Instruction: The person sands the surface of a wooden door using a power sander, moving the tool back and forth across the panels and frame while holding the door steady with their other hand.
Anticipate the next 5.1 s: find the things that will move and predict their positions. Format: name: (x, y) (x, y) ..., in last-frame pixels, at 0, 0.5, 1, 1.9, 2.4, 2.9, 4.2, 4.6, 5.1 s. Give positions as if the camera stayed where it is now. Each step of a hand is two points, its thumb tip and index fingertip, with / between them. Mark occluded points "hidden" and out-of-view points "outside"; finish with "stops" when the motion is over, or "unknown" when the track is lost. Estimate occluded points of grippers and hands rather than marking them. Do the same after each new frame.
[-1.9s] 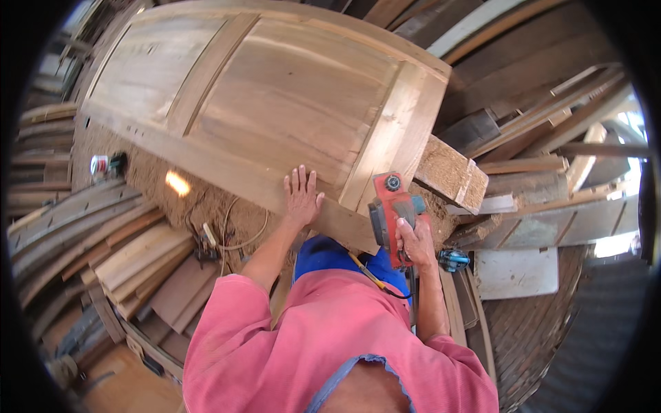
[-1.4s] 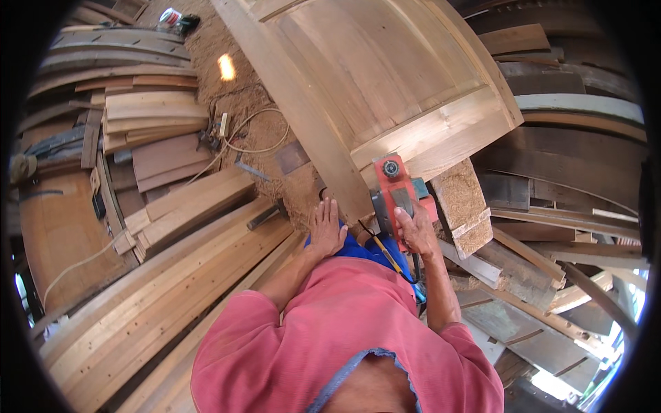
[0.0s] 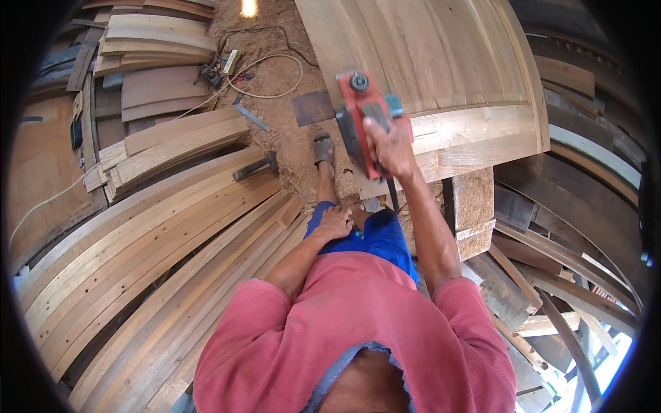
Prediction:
red electric planer: (370, 122) (372, 197) (360, 101) (367, 97) outside (338, 40) outside (327, 29) outside
black power cord with yellow tape: (393, 198) (375, 201) (354, 204) (336, 195) (314, 100) (318, 149) (263, 45) (269, 77) (269, 32)
left hand: (350, 224)/(349, 213) (378, 237)/(384, 223) (342, 218)/(338, 213) (305, 198)/(303, 194) (289, 162)/(286, 161) (273, 176)/(269, 173) (243, 109)/(240, 110) (252, 113)/(252, 106) (243, 91)/(242, 88)
right hand: (366, 122)/(369, 139) (368, 223)/(372, 212) (356, 104)/(361, 121) (366, 103)/(370, 113) outside/(332, 0) (340, 36)/(344, 52) outside (328, 32)/(334, 47) outside

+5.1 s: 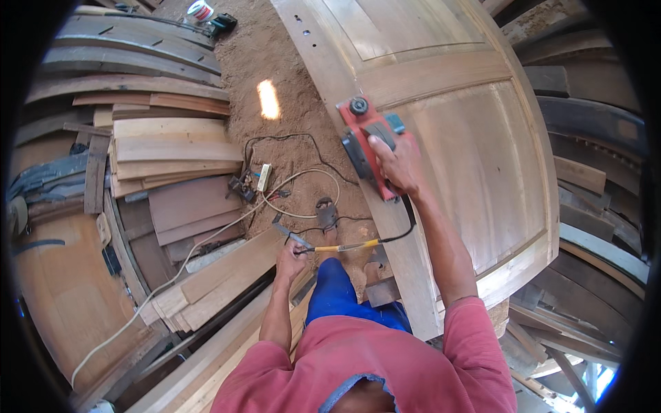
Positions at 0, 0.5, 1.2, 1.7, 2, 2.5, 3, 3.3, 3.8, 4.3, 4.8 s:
red electric planer: (373, 145) (365, 109) (421, 176) (405, 149) (374, 131) (367, 102) (446, 70) (384, 83) (390, 67) (430, 67) (352, 107)
black power cord with yellow tape: (346, 247) (300, 121) stops
left hand: (302, 252)/(300, 246) (299, 178)/(280, 155) (355, 94)/(336, 70) (357, 105)/(345, 74) (364, 61)/(362, 35) (371, 46)/(372, 25) stops
right hand: (372, 141)/(381, 159) (389, 105)/(375, 114) (431, 188)/(415, 189) (420, 153)/(405, 155) (381, 138)/(367, 141) (356, 102)/(346, 111) (457, 67)/(444, 73) (375, 82)/(362, 90) (386, 61)/(379, 68) (442, 64)/(425, 69) (339, 106)/(328, 115)

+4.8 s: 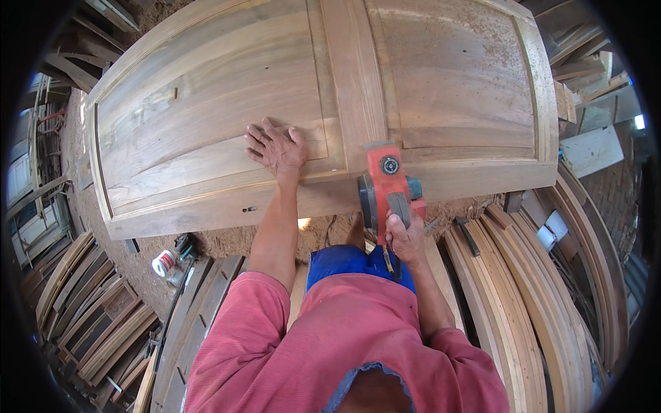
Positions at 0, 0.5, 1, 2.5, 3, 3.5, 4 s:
red electric planer: (389, 196) (374, 114) (360, 38) (366, 135) (358, 165) (344, 72) (328, 6)
right hand: (391, 213)/(389, 219) (376, 110)/(375, 127) (365, 18)/(364, 36) (371, 135)/(368, 149) (359, 174)/(358, 186) (345, 62)/(344, 81) outside/(329, 1)

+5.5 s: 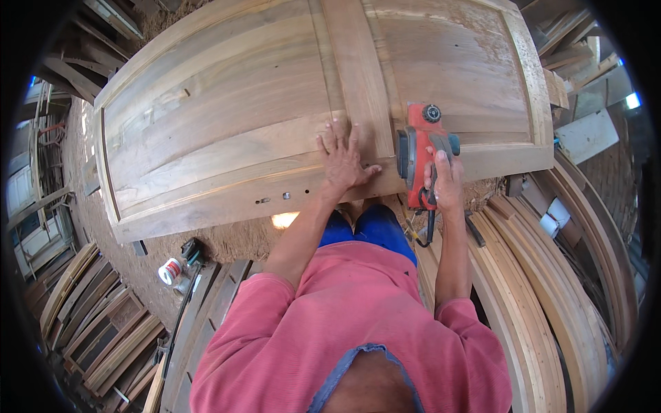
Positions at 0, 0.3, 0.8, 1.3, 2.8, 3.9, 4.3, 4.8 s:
red electric planer: (424, 152) (427, 167) (395, 181) (382, 135) (349, 6) (357, 45) (371, 152) (366, 144)
left hand: (377, 164)/(349, 122) (384, 138)/(358, 97) (311, 100)/(290, 80) (311, 102)/(292, 82) (314, 107)/(294, 89) (311, 103)/(293, 84) stops
right hand: (440, 149)/(427, 151) (439, 168)/(428, 171) (400, 197)/(399, 202) (384, 141)/(383, 152) outside (363, 22)/(359, 38) (375, 159)/(373, 170) (370, 148)/(369, 161)

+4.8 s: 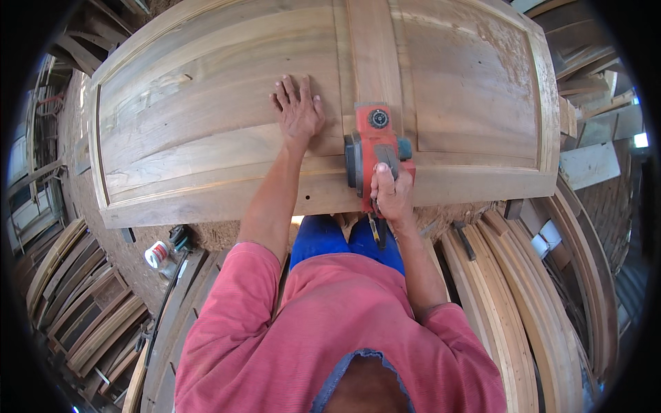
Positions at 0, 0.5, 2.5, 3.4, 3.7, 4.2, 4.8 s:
red electric planer: (377, 157) (373, 103) (378, 37) (420, 229) stops
left hand: (317, 98)/(303, 76) (318, 100)/(306, 77) (320, 104)/(305, 82) (396, 166)/(395, 118) (398, 140)/(396, 103) (366, 198)/(382, 173) (347, 203)/(368, 181)
right hand: (382, 163)/(377, 175) (381, 98)/(376, 115) (385, 22)/(384, 42) (431, 234)/(420, 233) (430, 231)/(420, 230) (431, 230)/(417, 234) (433, 225)/(419, 237)

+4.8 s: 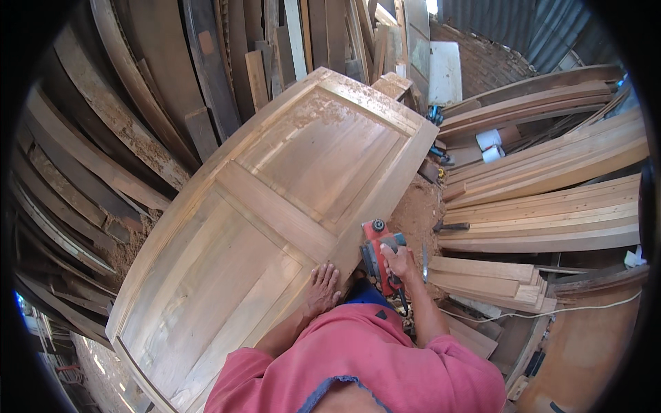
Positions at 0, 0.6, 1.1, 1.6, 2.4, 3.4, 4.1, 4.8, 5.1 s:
red electric planer: (382, 253) (383, 253) (382, 254) (387, 247) (381, 240) (264, 348) (231, 374) (217, 396) (210, 412)
left hand: (339, 293)/(336, 270) (325, 293)/(313, 273) (326, 293)/(315, 274) (324, 297)/(312, 280) (319, 297)/(301, 286) (251, 378)/(239, 387) (211, 404)/(203, 410) outside outside
right hand: (383, 245)/(386, 259) (382, 246)/(384, 256) (382, 239)/(386, 251) (387, 233)/(394, 244) (368, 226)/(377, 230) (257, 348)/(262, 342) (231, 373)/(233, 369) (218, 400)/(221, 395) (209, 412)/(213, 409)

